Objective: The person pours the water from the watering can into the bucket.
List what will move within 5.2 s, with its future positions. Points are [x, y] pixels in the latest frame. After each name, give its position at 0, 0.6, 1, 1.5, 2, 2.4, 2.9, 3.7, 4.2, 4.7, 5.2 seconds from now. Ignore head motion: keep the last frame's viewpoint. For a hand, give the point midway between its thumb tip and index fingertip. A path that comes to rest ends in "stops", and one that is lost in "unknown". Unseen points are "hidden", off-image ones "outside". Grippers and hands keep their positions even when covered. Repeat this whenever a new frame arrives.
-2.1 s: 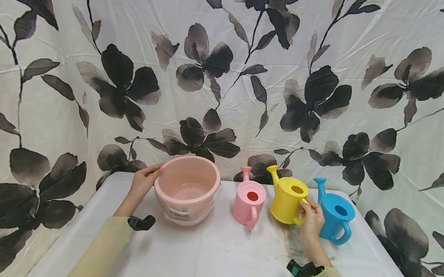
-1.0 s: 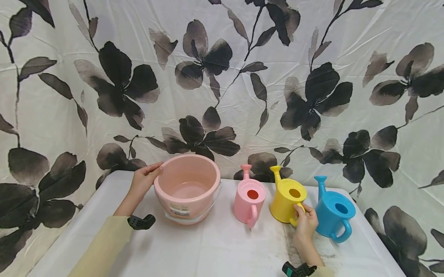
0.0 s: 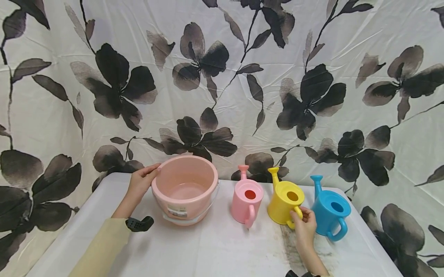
right hand: [288, 207] [287, 202] [262, 202] [246, 205] [250, 206] [257, 204] [256, 203] [255, 204] [255, 204] [255, 202] [257, 199]

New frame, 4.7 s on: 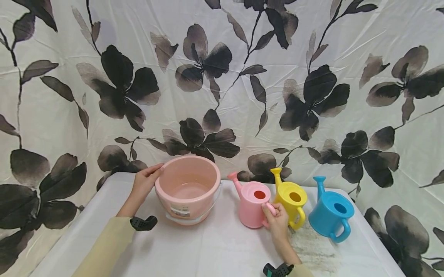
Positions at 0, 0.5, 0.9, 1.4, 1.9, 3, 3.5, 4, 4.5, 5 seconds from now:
pink watering can: [255, 205] [255, 206] [258, 204] [262, 199] [260, 192] [246, 183] [243, 180] [242, 178] [240, 177] [238, 176]
right hand: [258, 204] [260, 200] [265, 198] [272, 192] [271, 183] [255, 170] [250, 165] [247, 163] [244, 161] [241, 160]

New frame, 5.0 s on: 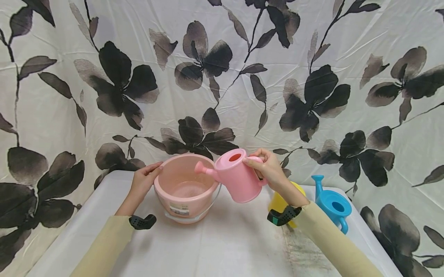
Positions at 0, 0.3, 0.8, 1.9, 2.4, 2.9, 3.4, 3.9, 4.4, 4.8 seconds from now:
pink watering can: [238, 175] [237, 175] [237, 173] [237, 178] [235, 174] [231, 171] stops
right hand: [241, 160] [240, 159] [240, 157] [238, 160] [237, 157] [233, 154] stops

